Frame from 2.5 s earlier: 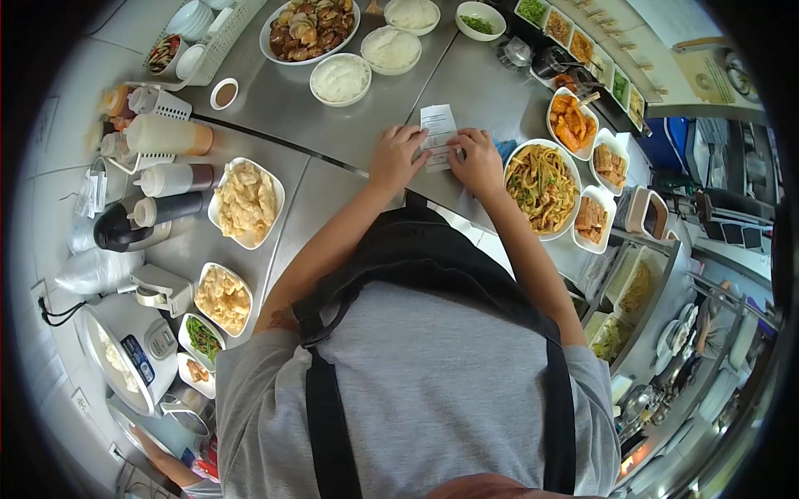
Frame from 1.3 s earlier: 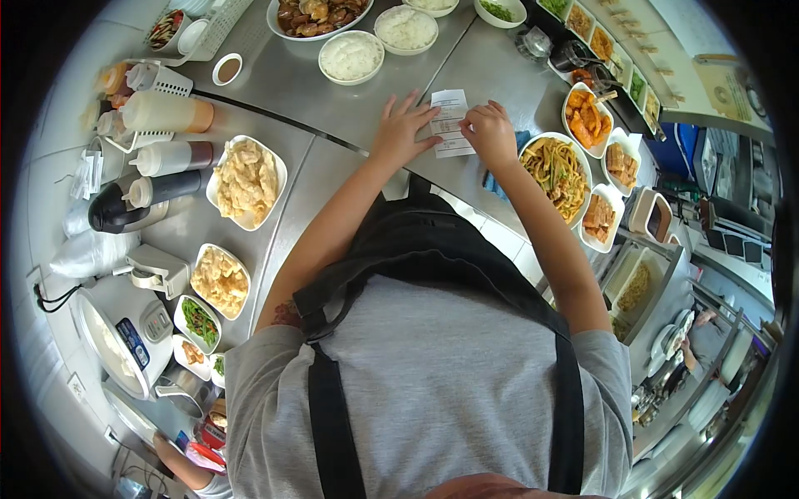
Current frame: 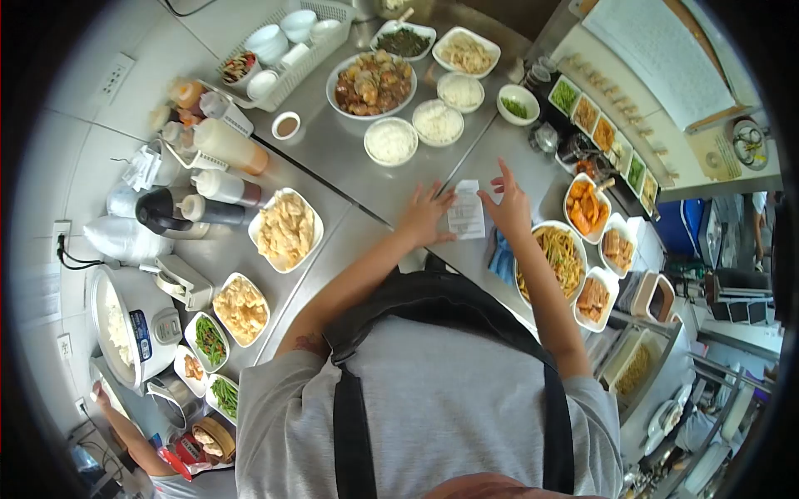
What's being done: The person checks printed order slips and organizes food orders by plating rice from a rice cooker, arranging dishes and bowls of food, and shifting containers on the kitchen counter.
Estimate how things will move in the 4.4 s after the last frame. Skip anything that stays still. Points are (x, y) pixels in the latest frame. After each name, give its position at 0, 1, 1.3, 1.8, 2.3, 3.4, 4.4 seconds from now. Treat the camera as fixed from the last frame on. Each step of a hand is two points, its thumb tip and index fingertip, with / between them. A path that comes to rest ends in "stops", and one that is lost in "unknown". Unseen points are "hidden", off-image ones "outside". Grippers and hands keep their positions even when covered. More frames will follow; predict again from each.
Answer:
printed order slip: (466, 210) (137, 113) (123, 159) (129, 161) (139, 160) (134, 159) hidden
left hand: (454, 239)/(455, 196) (146, 135)/(108, 121) (108, 163)/(100, 155) (110, 155)/(112, 161) (118, 150)/(119, 160) (110, 151)/(113, 159) unknown
right hand: (483, 196)/(501, 160) (427, 202)/(438, 168) (425, 202)/(435, 171) stops

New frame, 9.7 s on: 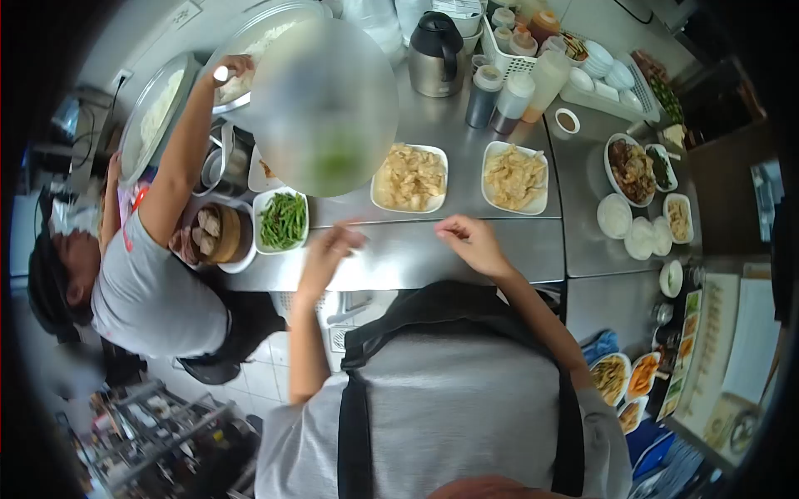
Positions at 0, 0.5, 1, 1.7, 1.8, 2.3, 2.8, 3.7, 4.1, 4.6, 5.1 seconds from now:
left hand: (353, 236)/(359, 226) (425, 283)/(423, 290) (510, 339)/(504, 340) (592, 362)/(588, 358) (593, 357)/(591, 353) (608, 354)/(613, 346) (608, 346)/(605, 336) unknown
right hand: (443, 236)/(442, 234) (446, 282)/(439, 277) (613, 336)/(622, 334) (669, 415)/(669, 410) (663, 417)/(665, 413) (666, 387)/(664, 386) (656, 376)/(657, 371) (666, 366)/(665, 362) (669, 366)/(669, 363) (673, 401)/(672, 399) (702, 394)/(703, 392)

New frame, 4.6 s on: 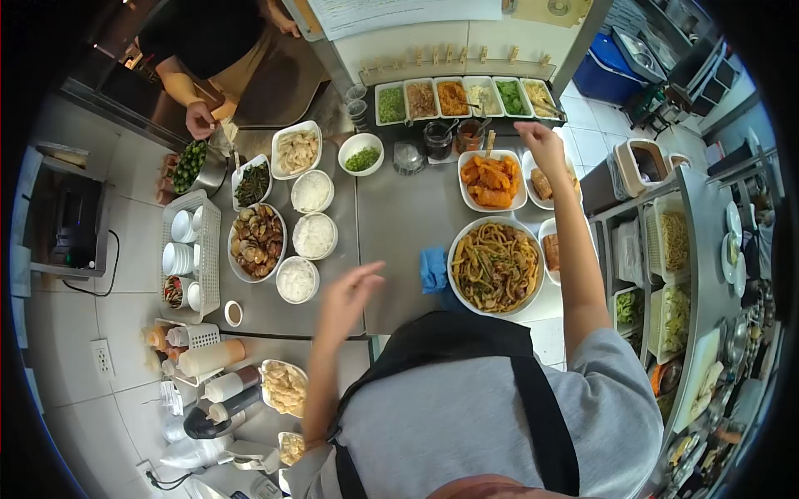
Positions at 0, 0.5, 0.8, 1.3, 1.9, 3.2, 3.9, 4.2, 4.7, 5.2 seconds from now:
wooden clothespin: hidden (357, 199) (357, 199) (357, 199) (357, 199) (425, 207) (540, 60) (531, 57) hidden hidden
wooden clothespin: hidden hidden hidden hidden hidden (515, 54) (515, 54) (515, 54) (523, 54) (557, 121)
left hand: (372, 281)/(377, 268) (415, 308)/(418, 294) (412, 303)/(413, 294) (405, 300)/(405, 294) (389, 270)/(384, 259) (427, 212)/(414, 193) (423, 241)/(414, 230) (410, 277)/(405, 267) (403, 279)/(403, 273) (407, 280)/(409, 275)
right hand: (522, 127)/(520, 124) (513, 51)/(510, 48) (468, 42)/(465, 37) (402, 50)/(398, 43) (429, 51)/(421, 43) (440, 213)/(428, 196) (539, 69)/(540, 63) (537, 58)/(538, 56) (531, 55)/(524, 44) (568, 132)/(552, 110)

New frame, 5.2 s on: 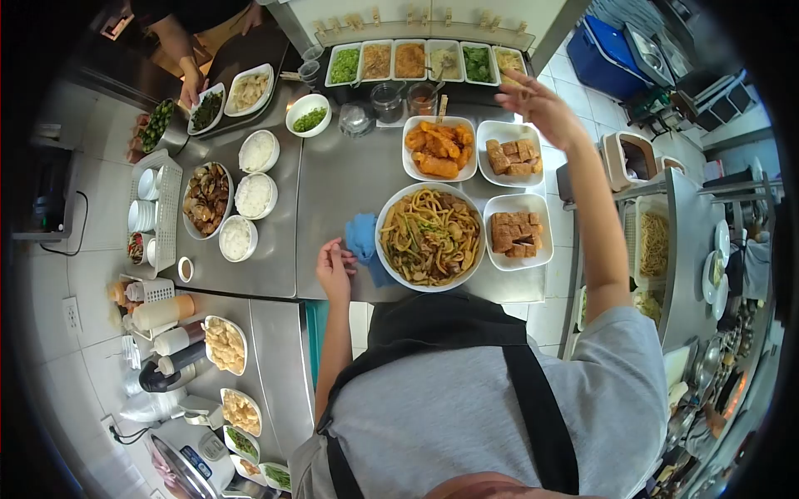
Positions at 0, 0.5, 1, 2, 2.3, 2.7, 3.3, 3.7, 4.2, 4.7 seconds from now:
wooden clothespin: (509, 85) hidden hidden hidden (539, 120) (537, 122) (533, 124) (531, 128) (532, 124) (553, 109)
white square dish of golden pork slices: (511, 155) (511, 155) (511, 155) (511, 155) (511, 155) (511, 155) (511, 155) (511, 155) (511, 156) (530, 144)
left hand: (335, 244)/(340, 240) (330, 251)/(338, 248) (317, 256)/(319, 253) (319, 254)/(321, 251) (320, 255)/(322, 252) (326, 248)/(330, 247) (325, 247)/(328, 246) (326, 247)/(328, 246) (322, 253)/(324, 251) (321, 257)/(321, 254)
right hand: (523, 98)/(508, 74) (489, 118)/(474, 98) (478, 135)/(456, 139) (555, 119)/(549, 112) (552, 114)/(544, 106) (546, 115)/(542, 107) (537, 113)/(529, 110) (538, 119)/(539, 110) (537, 171)/(525, 161) (556, 164)/(546, 155)

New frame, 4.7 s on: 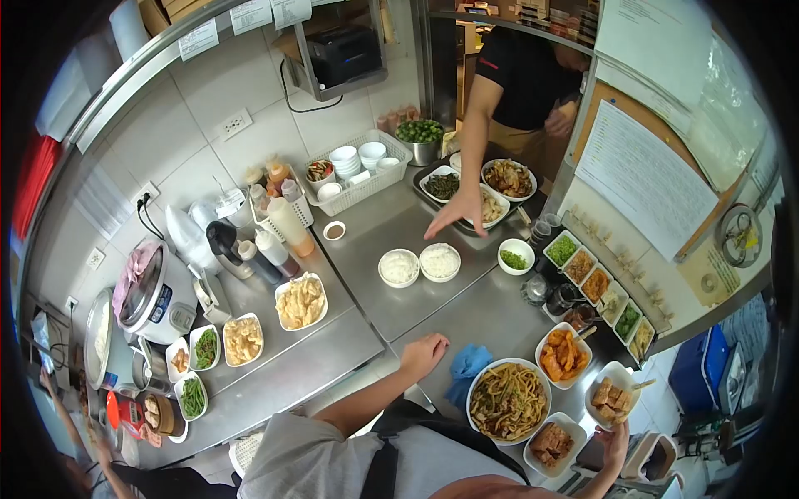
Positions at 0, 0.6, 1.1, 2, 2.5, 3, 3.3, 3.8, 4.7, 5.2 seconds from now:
wooden clothespin: (643, 384) (555, 303) (550, 299) (544, 294) (544, 294) (527, 292) (509, 271) (509, 271) hidden hidden
white square dish of golden pork slices: (612, 397) (518, 318) (511, 310) (507, 309) (507, 309) (493, 304) (473, 287) stops
white square dish of browned pork slices: (553, 445) (553, 445) (553, 445) (553, 445) (555, 450) (575, 437) (543, 345) (515, 314) stops
left hand: (444, 344)/(445, 343) (443, 343)/(443, 342) (445, 343)/(446, 343) (480, 380)/(488, 369) (483, 365)/(485, 347) (468, 305)/(469, 300) (447, 291)/(449, 281) (445, 289)/(438, 274) (224, 376)/(221, 372) (233, 351)/(238, 347)
right hand: (616, 419)/(614, 410) (528, 348)/(525, 337) (514, 338)/(509, 340) (583, 382)/(578, 381) (563, 476)/(566, 463) (582, 459)/(585, 446) (555, 375)/(555, 359) (534, 335)/(534, 327) (339, 338)/(350, 318) (338, 320)/(340, 317)

